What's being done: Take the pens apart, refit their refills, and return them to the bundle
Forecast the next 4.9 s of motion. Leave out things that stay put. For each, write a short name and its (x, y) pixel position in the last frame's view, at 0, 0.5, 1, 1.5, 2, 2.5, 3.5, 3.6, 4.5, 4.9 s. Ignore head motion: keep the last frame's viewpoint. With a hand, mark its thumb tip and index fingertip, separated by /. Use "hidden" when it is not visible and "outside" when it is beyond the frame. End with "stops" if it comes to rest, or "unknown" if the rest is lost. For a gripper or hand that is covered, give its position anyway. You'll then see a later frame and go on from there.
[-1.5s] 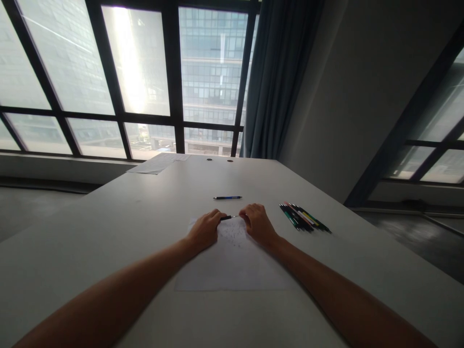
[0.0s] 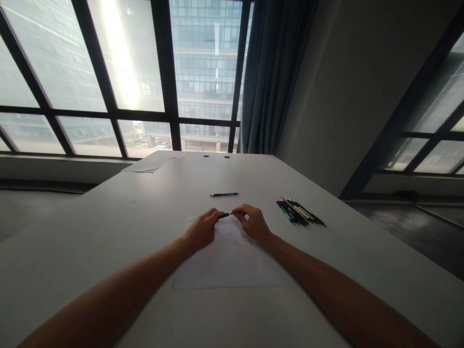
white pen with black grip: (218, 217) (219, 218) (221, 219) (222, 219) (223, 219) (224, 220) (246, 216) (245, 217) (251, 212) (250, 207)
left hand: (214, 223)/(227, 214) (213, 225)/(229, 215) (213, 226)/(229, 216) (212, 227)/(229, 217) (214, 228)/(231, 218) (213, 228)/(230, 218) (222, 226)/(225, 227) (222, 226)/(224, 227) (222, 226)/(225, 228) (227, 243)/(225, 219)
right hand: (235, 213)/(231, 214) (235, 215)/(232, 214) (232, 214)/(232, 218) (233, 216)/(232, 220) (232, 217)/(233, 221) (231, 217)/(235, 225) (227, 231)/(237, 229) (227, 233)/(237, 230) (236, 211)/(243, 217) (233, 208)/(238, 211)

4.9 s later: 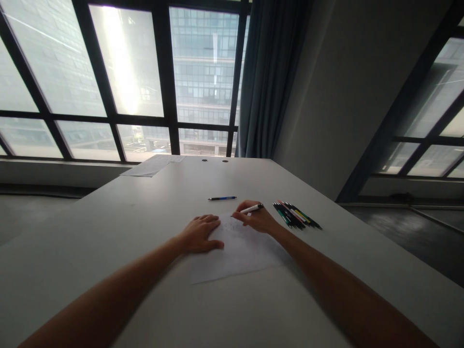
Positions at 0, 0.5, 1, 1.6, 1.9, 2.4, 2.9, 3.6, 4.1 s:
white pen with black grip: (248, 210) (245, 222) (247, 228) (245, 218) (309, 197) (309, 211) hidden hidden hidden
blue pen with black grip: (223, 198) (223, 198) (223, 198) (223, 198) (223, 198) (223, 198) (222, 197) (214, 206) (218, 213)
left hand: (225, 246)/(223, 222) (225, 250)/(223, 220) (228, 242)/(228, 216) (223, 234)/(238, 224) (214, 222)/(219, 220) (211, 219)/(213, 220) (208, 225)/(211, 222) (219, 208)/(222, 208) (213, 215)/(218, 210)
right hand: (231, 211)/(236, 214) (229, 232)/(231, 234) (231, 217)/(230, 214) (247, 199)/(244, 192) (306, 199)/(305, 194) (310, 208)/(303, 204) (231, 199)/(230, 195) (222, 220)/(222, 222) (231, 217)/(229, 211)

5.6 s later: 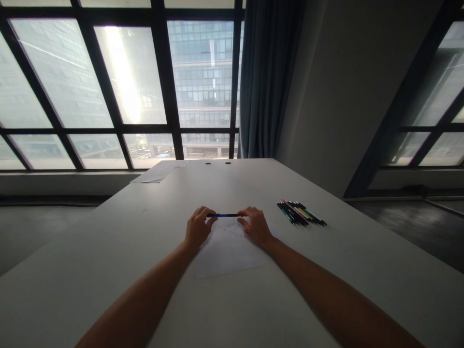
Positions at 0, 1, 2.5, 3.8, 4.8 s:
left hand: (215, 217)/(215, 214) (214, 214)/(214, 213) (226, 224)/(230, 221) (225, 222)/(228, 220) (224, 220)/(227, 218)
right hand: (239, 217)/(238, 215) (240, 216)/(236, 215) (233, 217)/(234, 227) (236, 219)/(235, 225) (231, 217)/(232, 215)

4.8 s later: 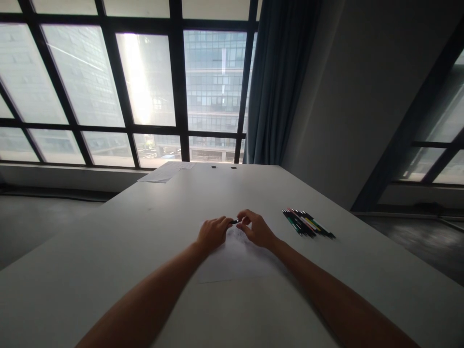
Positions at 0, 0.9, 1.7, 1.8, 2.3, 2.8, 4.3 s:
silver pen tip cone: (238, 221) (238, 223) (245, 210) stops
right hand: (238, 222)/(238, 220) (238, 220)/(237, 224) (249, 214)/(243, 210) (248, 213)/(242, 210) (238, 223)/(237, 223) (249, 214)/(248, 217) (251, 218)/(253, 221)

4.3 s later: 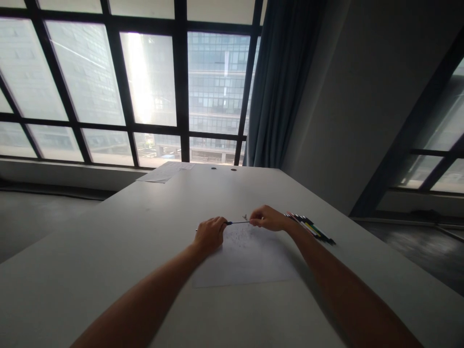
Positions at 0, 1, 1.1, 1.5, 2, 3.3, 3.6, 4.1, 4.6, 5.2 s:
blue pen with black grip: (219, 225) (226, 218) (226, 219) (224, 220) (224, 220) (219, 216) (218, 217) (220, 216) (221, 223) (220, 223)
thin pen refill: (241, 222) (245, 223) (245, 223) (245, 223) (245, 223) (243, 216) (241, 215) (232, 213) hidden hidden
left hand: (224, 224)/(227, 224) (229, 221)/(234, 223) (228, 222)/(233, 224) (213, 228)/(212, 221) (219, 225)/(222, 219) (220, 216)/(223, 217) (219, 216)/(221, 217) (221, 217)/(224, 216) (224, 224)/(226, 224) (223, 224)/(225, 224)
right hand: (251, 222)/(253, 225) (257, 217)/(258, 224) (259, 218)/(259, 224) (264, 216)/(263, 218) (253, 224)/(254, 223) (255, 217)/(252, 220) (254, 217)/(252, 220) (245, 217)/(242, 209) (248, 219)/(248, 222) (248, 217)/(247, 220)

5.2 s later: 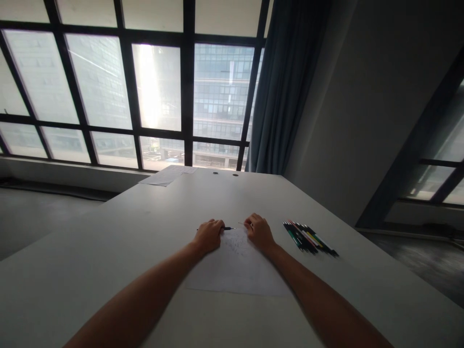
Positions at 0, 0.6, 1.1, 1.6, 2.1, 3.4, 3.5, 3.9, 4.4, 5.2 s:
left hand: (221, 229)/(224, 230) (220, 227)/(223, 227) (220, 226)/(223, 227) (224, 229)/(227, 229) (222, 231)/(226, 230) (224, 228)/(229, 225) (225, 228)/(230, 225) (226, 229)/(231, 227) (227, 230)/(232, 229) (228, 232)/(233, 229)
right hand: (247, 224)/(246, 226) (245, 224)/(243, 227) (246, 224)/(244, 227) (240, 226)/(238, 228) (239, 225)/(238, 228) (240, 221)/(238, 221) (238, 222)/(236, 222) (238, 224)/(236, 223) (236, 228)/(236, 224) (238, 229)/(239, 231)

